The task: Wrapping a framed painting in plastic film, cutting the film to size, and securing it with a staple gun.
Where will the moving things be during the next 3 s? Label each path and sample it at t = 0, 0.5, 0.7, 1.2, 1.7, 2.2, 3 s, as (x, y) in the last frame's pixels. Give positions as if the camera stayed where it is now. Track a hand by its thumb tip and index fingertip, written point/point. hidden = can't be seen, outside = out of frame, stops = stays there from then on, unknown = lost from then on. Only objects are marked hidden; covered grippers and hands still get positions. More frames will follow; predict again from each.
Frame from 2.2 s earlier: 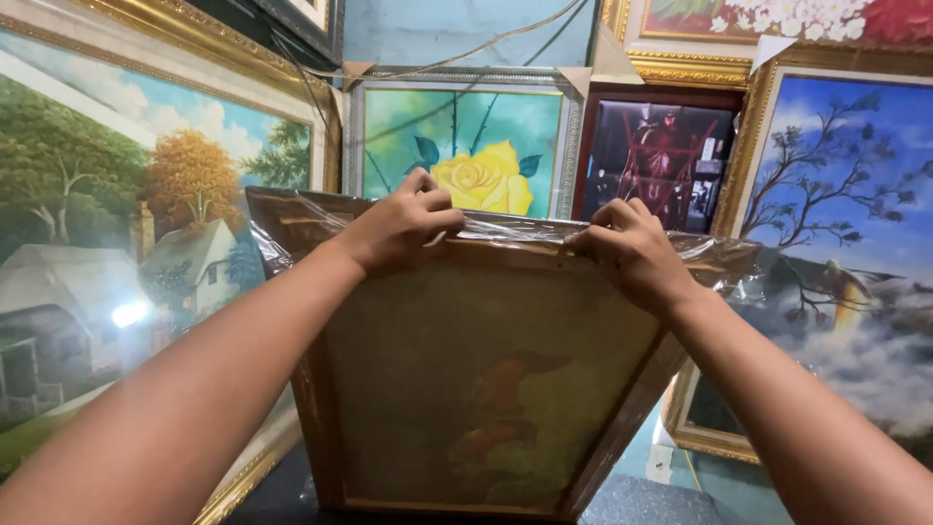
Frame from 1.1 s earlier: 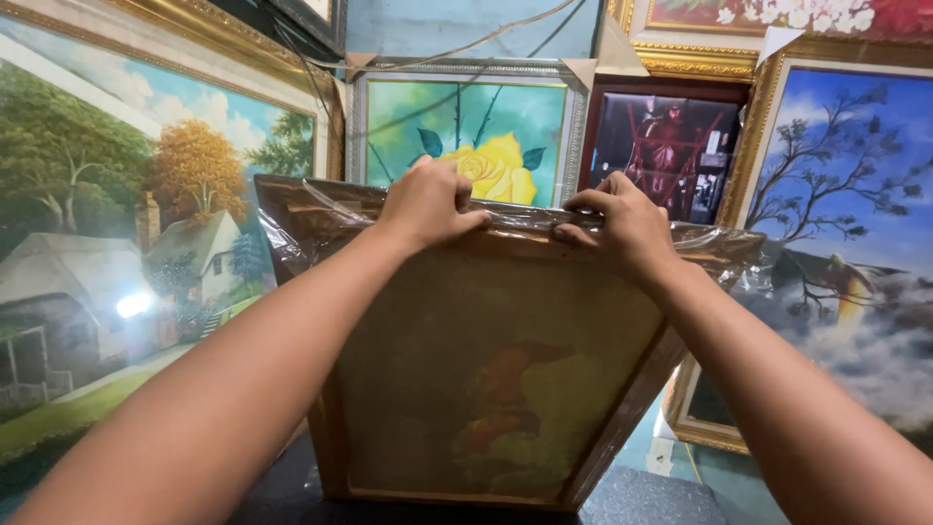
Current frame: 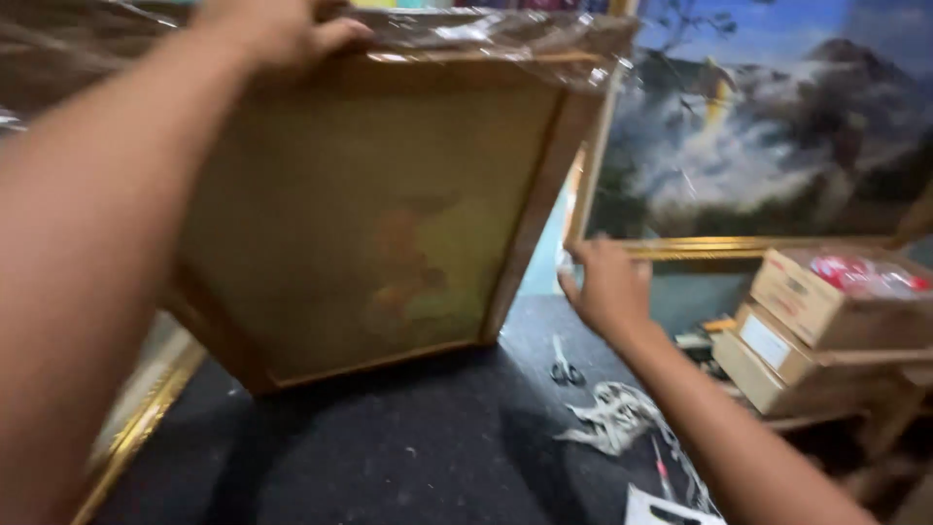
black-framed bird painting: (364, 204) (363, 201) (363, 200) (362, 196) (345, 204) (336, 220) (343, 221)
clear plastic film: (401, 36) (397, 34) (396, 33) (393, 31) (345, 59) (339, 60) (350, 54)
silver staple gun: (668, 510) (664, 502) (658, 488) (541, 281) outside (325, 11) (350, 51)
right hand: (562, 282)/(568, 269) outside/(649, 507) (627, 518)/(657, 493) (549, 285)/(535, 301) (389, 84)/(443, 83) (373, 99)/(429, 65) (408, 129)/(427, 119)

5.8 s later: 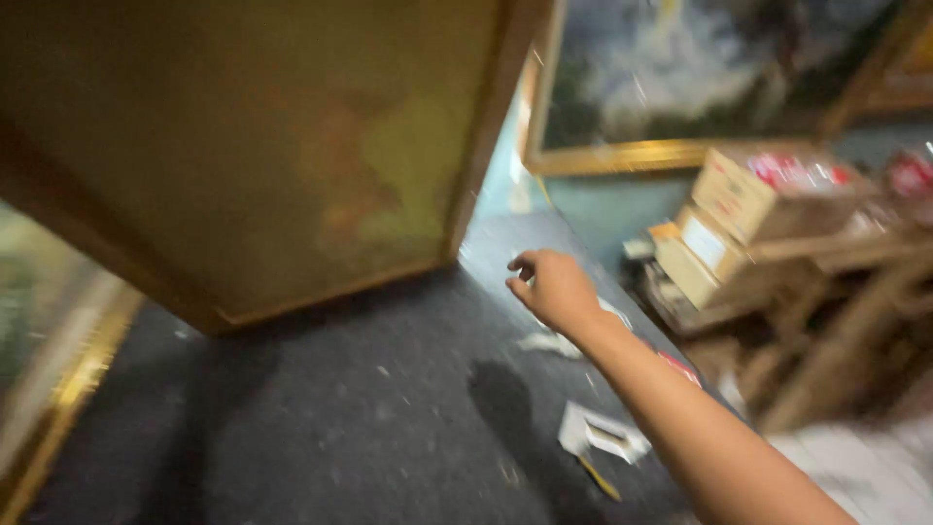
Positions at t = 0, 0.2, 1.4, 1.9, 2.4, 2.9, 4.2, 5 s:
black-framed bird painting: (277, 131) (269, 145) (189, 154) (170, 170) (177, 172) (201, 168) (192, 163) (176, 149)
left hand: (382, 8)/(377, 29) outside outside outside outside outside outside outside
right hand: (513, 282)/(515, 270) (401, 135)/(395, 126) outside outside outside outside outside outside

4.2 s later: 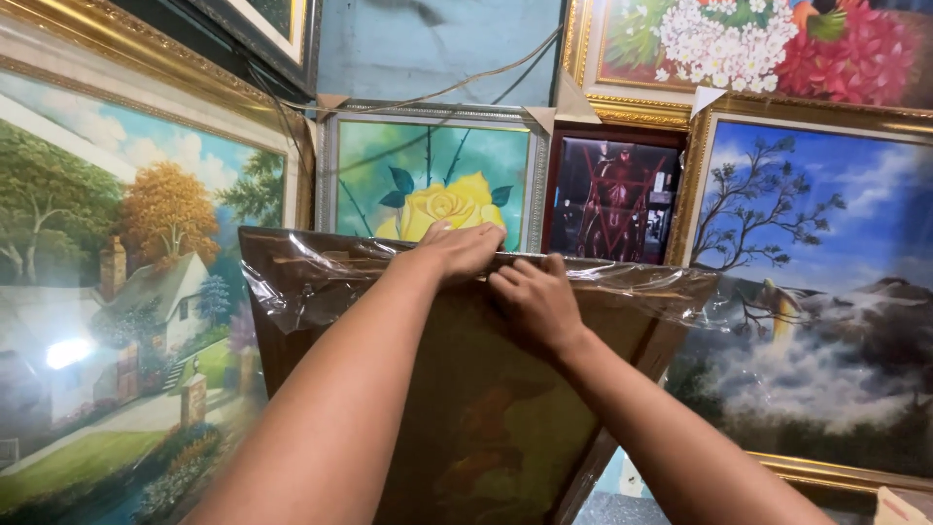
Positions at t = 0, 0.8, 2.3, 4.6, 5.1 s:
left hand: (493, 228)/(493, 243) (489, 238)/(493, 255) (505, 258)/(501, 254) unknown
right hand: (490, 302)/(502, 295) (502, 275)/(516, 263) (525, 270)/(538, 269) outside outside

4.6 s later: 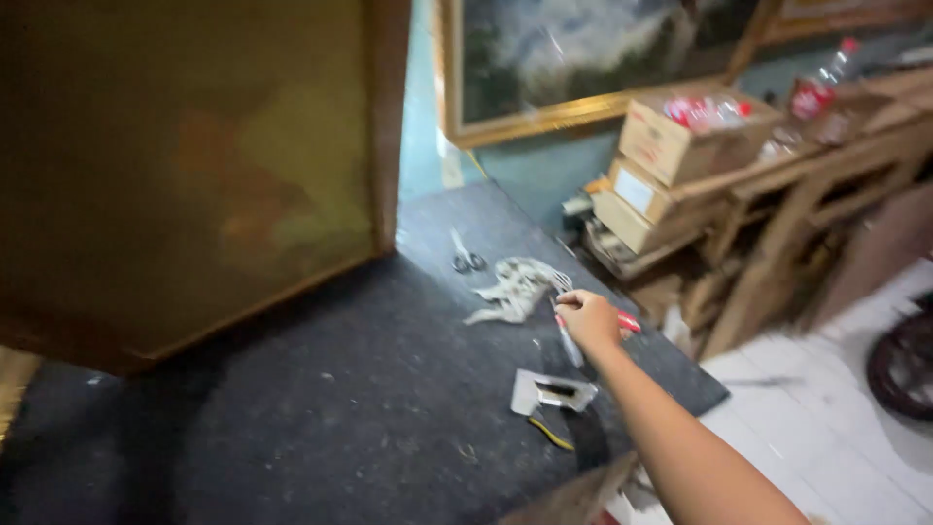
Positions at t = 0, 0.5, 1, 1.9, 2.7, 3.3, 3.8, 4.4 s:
black-framed bird painting: hidden hidden (213, 140) (209, 313) (308, 378) (278, 422) (282, 436) (346, 352)
clear plastic film: hidden hidden outside (220, 307) (296, 387) (283, 418) (299, 425) (356, 356)
right hand: (559, 309)/(558, 301) (613, 351)/(621, 351) (505, 204)/(476, 233) (432, 205)/(430, 215) (407, 390)/(449, 359) outside (487, 317)/(502, 321) (509, 342)/(521, 346)

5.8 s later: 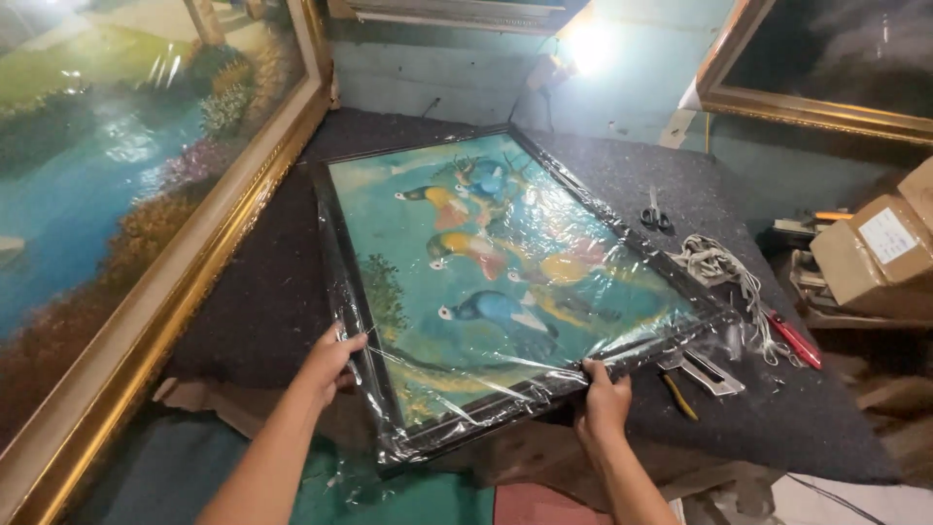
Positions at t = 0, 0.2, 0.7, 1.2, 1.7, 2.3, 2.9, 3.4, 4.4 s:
black-framed bird painting: (496, 277) (514, 263) (476, 245) stops
clear plastic film: (496, 280) (517, 270) (479, 260) (473, 262) (485, 237) (474, 262) stops
silver staple gun: (703, 370) (703, 370) (703, 370) (703, 370) (703, 370) (703, 370) (697, 375) (734, 380) (745, 382)
yellow-handled pliers: (678, 395) (678, 395) (678, 395) (678, 395) (678, 395) (678, 395) (678, 395) (727, 415) (725, 412)
left hand: (363, 335)/(349, 320) (358, 298)/(351, 294) (315, 354)/(284, 353) (256, 337)/(263, 341) (226, 234)/(231, 227) (231, 332)/(234, 324) (329, 361)/(314, 334) (416, 396)/(406, 358) (318, 410)/(296, 368)
right hand: (587, 360)/(599, 362) (568, 370)/(583, 375) (602, 383)/(598, 391) (676, 378)/(694, 385) (722, 275)/(733, 285) (701, 343)/(708, 325) (706, 399)/(704, 372) (751, 391)/(757, 389) (625, 378)/(652, 356)

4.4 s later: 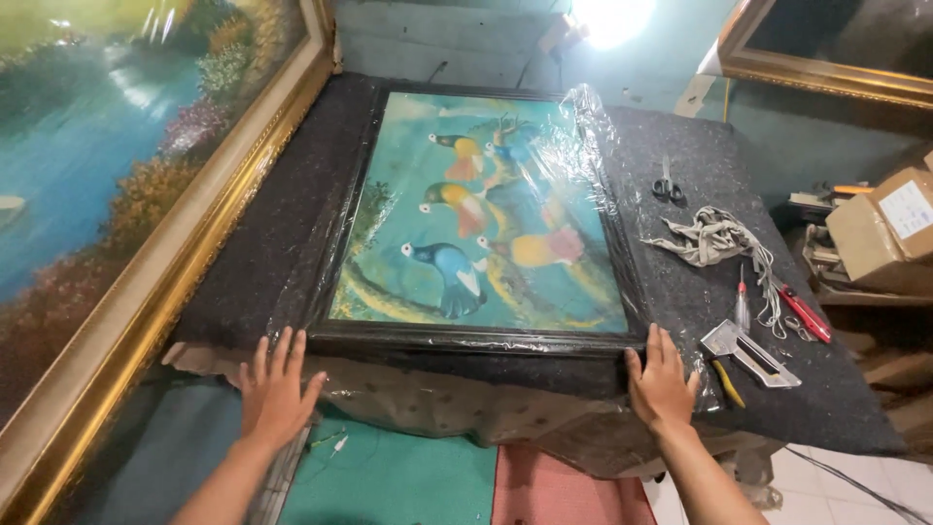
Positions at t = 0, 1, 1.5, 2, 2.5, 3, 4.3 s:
clear plastic film: (481, 222) (481, 222) (482, 222) (483, 219) (483, 225) (482, 237) (480, 253)
left hand: (322, 372)/(300, 331) (470, 341)/(467, 304) (372, 310)/(347, 278) (384, 327)/(348, 290) (459, 361)/(455, 317) (463, 383)/(455, 337) (454, 368)/(442, 328)
right hand: (629, 346)/(656, 325) (518, 346)/(516, 308) (621, 311)/(640, 287) (615, 317)/(646, 292) (531, 364)/(539, 316) (531, 384)/(542, 336) (563, 357)/(571, 328)

